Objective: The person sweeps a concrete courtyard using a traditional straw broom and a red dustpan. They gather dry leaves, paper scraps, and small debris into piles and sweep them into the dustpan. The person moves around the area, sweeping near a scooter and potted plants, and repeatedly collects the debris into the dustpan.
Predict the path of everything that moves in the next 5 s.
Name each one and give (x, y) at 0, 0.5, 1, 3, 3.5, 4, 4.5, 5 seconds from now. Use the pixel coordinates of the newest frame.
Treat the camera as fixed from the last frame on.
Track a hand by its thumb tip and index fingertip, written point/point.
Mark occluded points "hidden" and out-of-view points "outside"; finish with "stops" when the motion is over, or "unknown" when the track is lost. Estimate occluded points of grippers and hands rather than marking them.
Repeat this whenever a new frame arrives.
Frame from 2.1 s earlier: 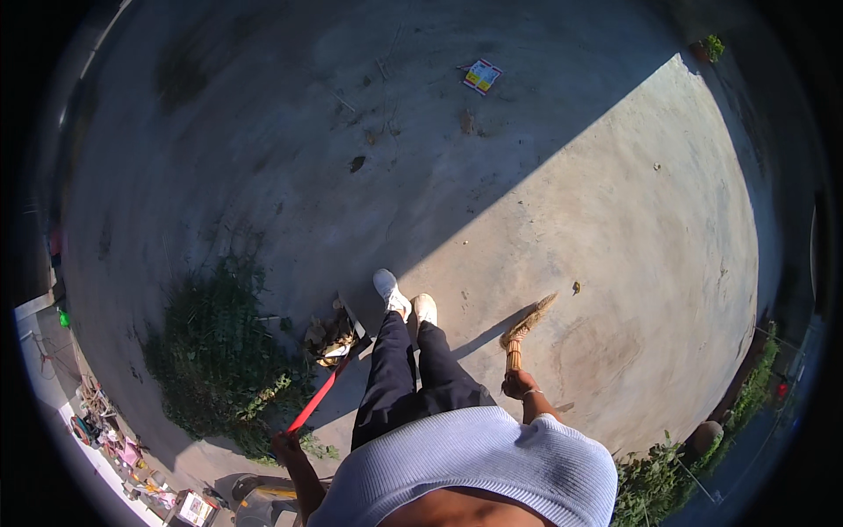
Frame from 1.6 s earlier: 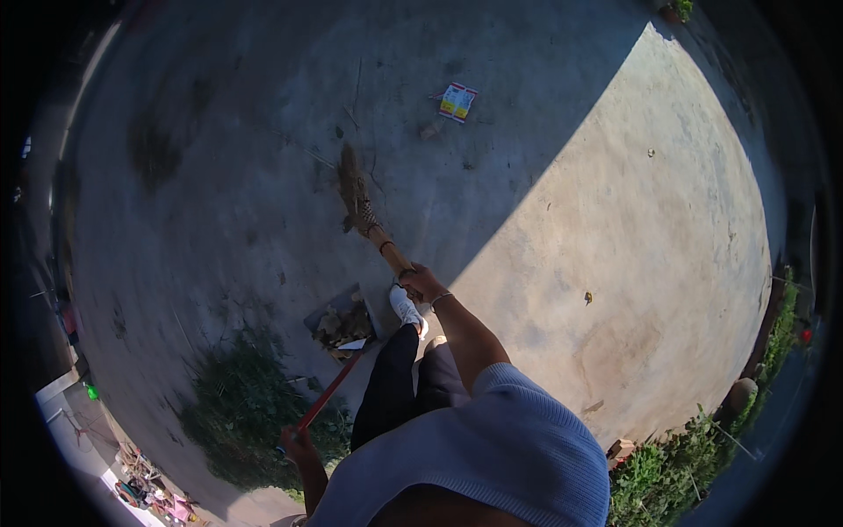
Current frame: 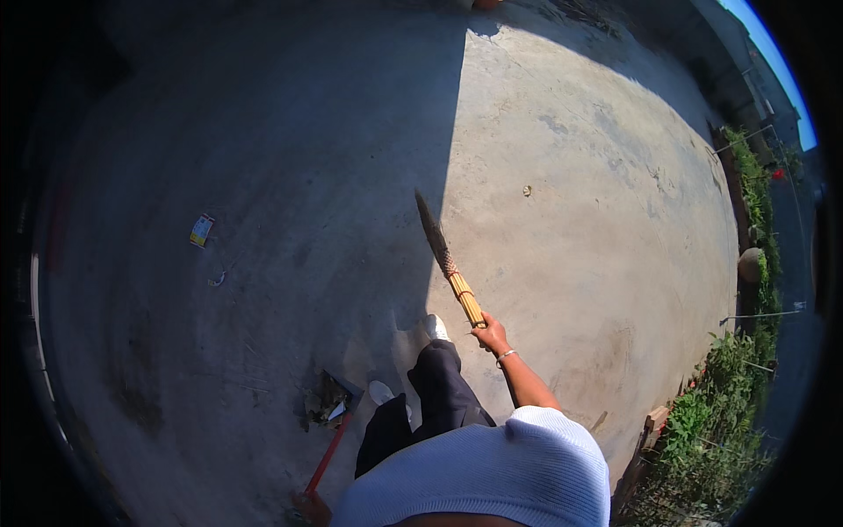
straw hand broom: (448, 265) (527, 210) (348, 223) (197, 218) (184, 251) (170, 230) (145, 282) (154, 223)
dustpan with long red handle: (331, 402) (318, 373) (317, 336) (240, 334) (225, 331) (203, 331) (181, 318) (173, 314)
colorful printed plastic packet: (202, 231) (202, 231) (202, 231) (202, 231) (193, 251) (144, 323) (150, 342) (150, 342)
small white and orange wrapper: (219, 278) (219, 278) (219, 278) (219, 278) (219, 278) (219, 278) (138, 311) (148, 332)
dry orange-brown leaf: hidden hidden hidden (187, 243) (187, 243) (187, 243) (151, 290) (129, 301)
left hand: (305, 490)/(289, 493) (296, 377)/(274, 382) (274, 408)/(254, 414) (217, 374)/(228, 374) (195, 370)/(203, 370) (179, 359)/(186, 359) (153, 338)/(161, 338) (151, 332)/(157, 331)
right hand: (473, 330)/(480, 313) (520, 241)/(523, 244) (388, 250)/(387, 244) (214, 215)/(218, 213) (193, 256)/(195, 254) (178, 228)/(181, 226) (152, 268)/(154, 268) (157, 226)/(158, 225)

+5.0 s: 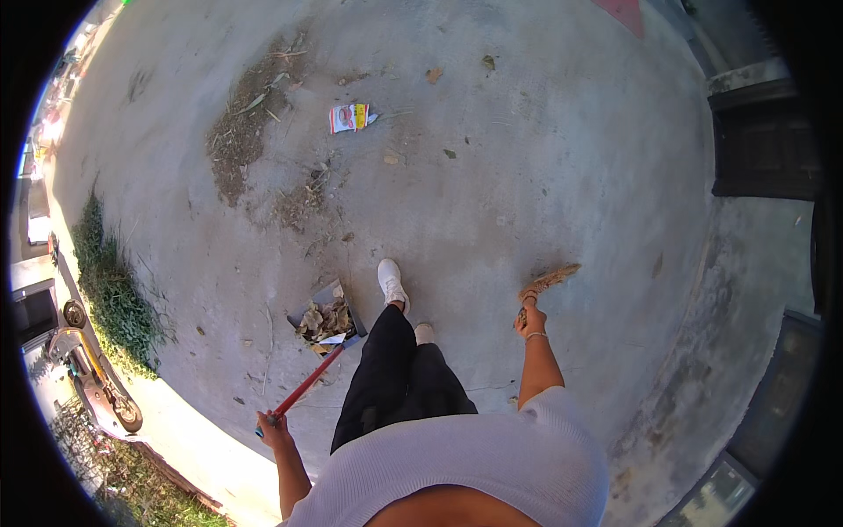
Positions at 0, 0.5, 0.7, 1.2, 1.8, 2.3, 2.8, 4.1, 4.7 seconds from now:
straw hand broom: (535, 289) (416, 156) (535, 159) (491, 85) (608, 81) (499, 19) (582, 14) outside outside
dustpan with long red handle: (327, 323) (329, 271) (329, 256) (358, 190) (412, 138) (420, 122) stops
crumpled green leaf: (489, 62) (489, 62) (489, 62) (489, 62) (489, 62) (424, 37) (377, 48) stops
left hand: (254, 414)/(263, 412) (244, 348)/(252, 349) (255, 328)/(250, 329) (268, 223)/(270, 240) (350, 119)/(355, 137) (382, 100)/(391, 112) (498, 116)/(491, 123) outside outside
right hand: (522, 303)/(521, 309) (448, 213)/(456, 207) (531, 216)/(534, 216) (494, 126)/(498, 126) (601, 94)/(604, 96) (542, 44)/(539, 50) (579, 29)/(580, 30) outside outside

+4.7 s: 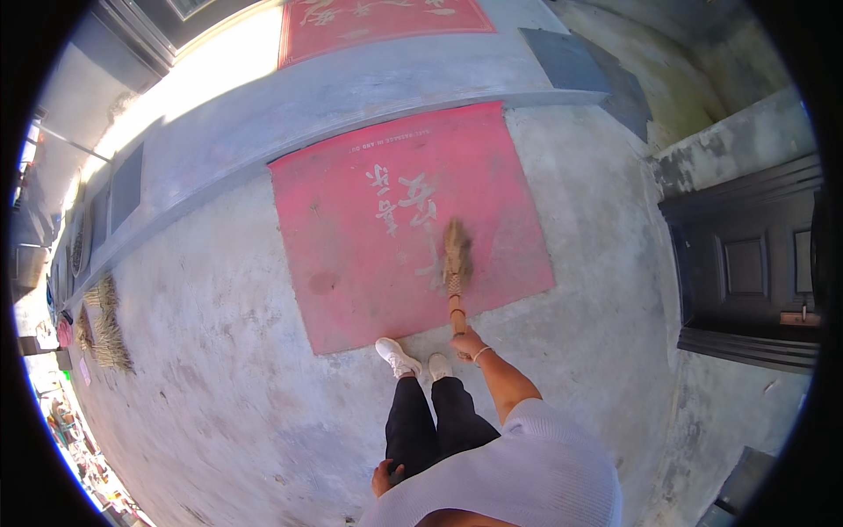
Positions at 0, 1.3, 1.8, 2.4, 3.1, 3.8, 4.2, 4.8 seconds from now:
straw hand broom: (456, 279) (351, 180) (375, 162) (254, 254) (247, 337) (216, 325) (183, 343) (179, 392)
left hand: (401, 466)/(387, 460) (404, 332)/(398, 336) (337, 350)/(336, 351) (321, 343)/(324, 345) (328, 319)/(329, 320) (278, 360)/(280, 361) (266, 370)/(269, 370) (203, 363)/(207, 365)
right hand: (454, 343)/(459, 336) (415, 202)/(412, 189) (364, 191)/(367, 191) (286, 239)/(289, 225) (265, 316)/(272, 308) (241, 330)/(241, 326) (193, 323)/(194, 318) (180, 377)/(181, 375)

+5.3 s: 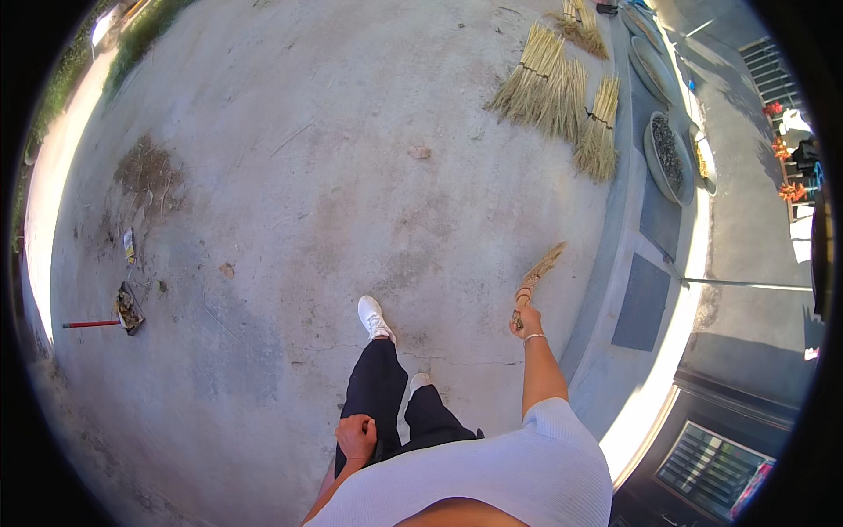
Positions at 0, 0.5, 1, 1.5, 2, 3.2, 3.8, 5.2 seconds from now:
straw hand broom: (531, 281) (320, 181) (450, 106) (494, 43) (443, 12) outside outside outside
curled brown leaf: (420, 153) (326, 89) (316, 68) stops
left hand: (371, 421)/(369, 421) (340, 375)/(338, 373) (372, 292)/(366, 290) outside outside outside outside outside
right hand: (512, 304)/(514, 305) (359, 216)/(366, 208) (439, 138)/(439, 139) (496, 70)/(497, 72) (477, 31)/(476, 37) outside outside outside

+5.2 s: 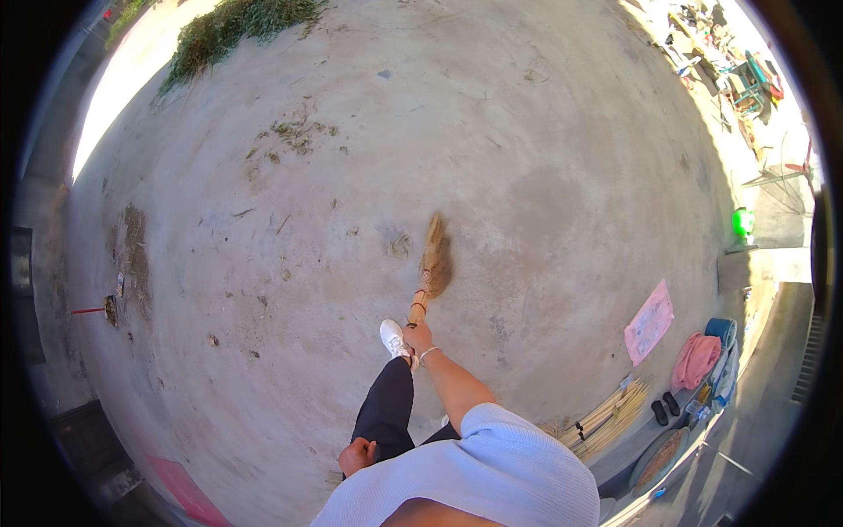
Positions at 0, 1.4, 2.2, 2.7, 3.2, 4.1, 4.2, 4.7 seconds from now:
straw hand broom: (427, 277) (312, 68) outside (330, 5) outside (281, 23) (285, 24) (194, 105)
left hand: (376, 446)/(368, 451) (289, 185)/(284, 193) (279, 84)/(275, 89) (305, 25)/(301, 31) (312, 19)/(311, 23) (264, 46)/(262, 48) (261, 49)/(260, 50) (235, 68)/(234, 69)
right hand: (407, 330)/(410, 326) (318, 89)/(320, 89) outside (331, 14)/(335, 16) outside (302, 17)/(304, 19) (300, 20)/(302, 22) (209, 92)/(211, 93)

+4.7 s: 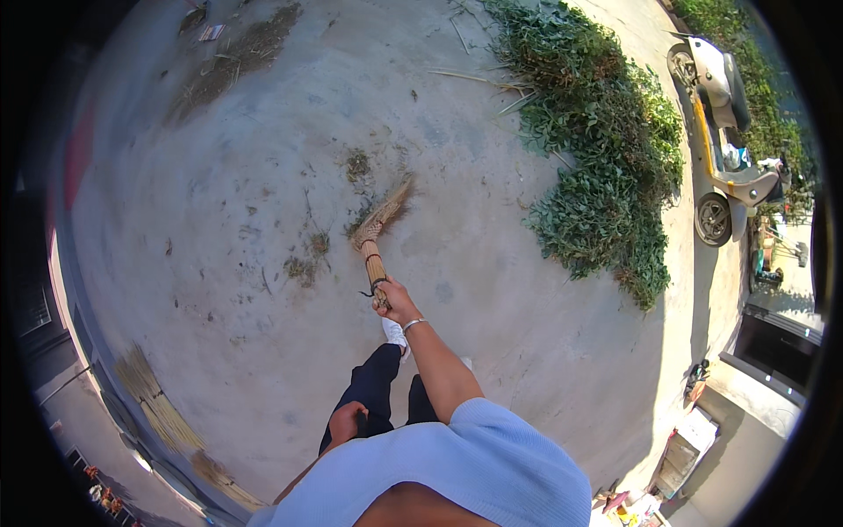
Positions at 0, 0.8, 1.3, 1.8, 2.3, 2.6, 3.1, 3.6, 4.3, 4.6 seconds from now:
straw hand broom: (370, 237) (360, 120) (332, 148) (363, 311) (296, 157) (291, 324) (253, 189) (259, 387) (183, 282) (198, 377)
clump of green plant scraps: (306, 261) (306, 261) (306, 261) (306, 261) (306, 261) (306, 261) (314, 88) (340, 70) stops
left hand: (365, 413)/(363, 412) (399, 366)/(394, 366) (452, 342)/(453, 346) (486, 365)/(486, 364) (433, 345)/(433, 348) (393, 352)/(394, 354) (365, 370)/(368, 372) (345, 367)/(344, 369) (256, 350)/(258, 352) (243, 354)/(245, 353)
right hand: (381, 288)/(384, 284) (375, 151)/(375, 152) (402, 182)/(402, 175) (404, 269)/(397, 269) (345, 147)/(339, 137) (334, 286)/(322, 281) (282, 190)/(280, 179) (267, 351)/(262, 350) (200, 266)/(197, 258) (203, 349)/(203, 347)

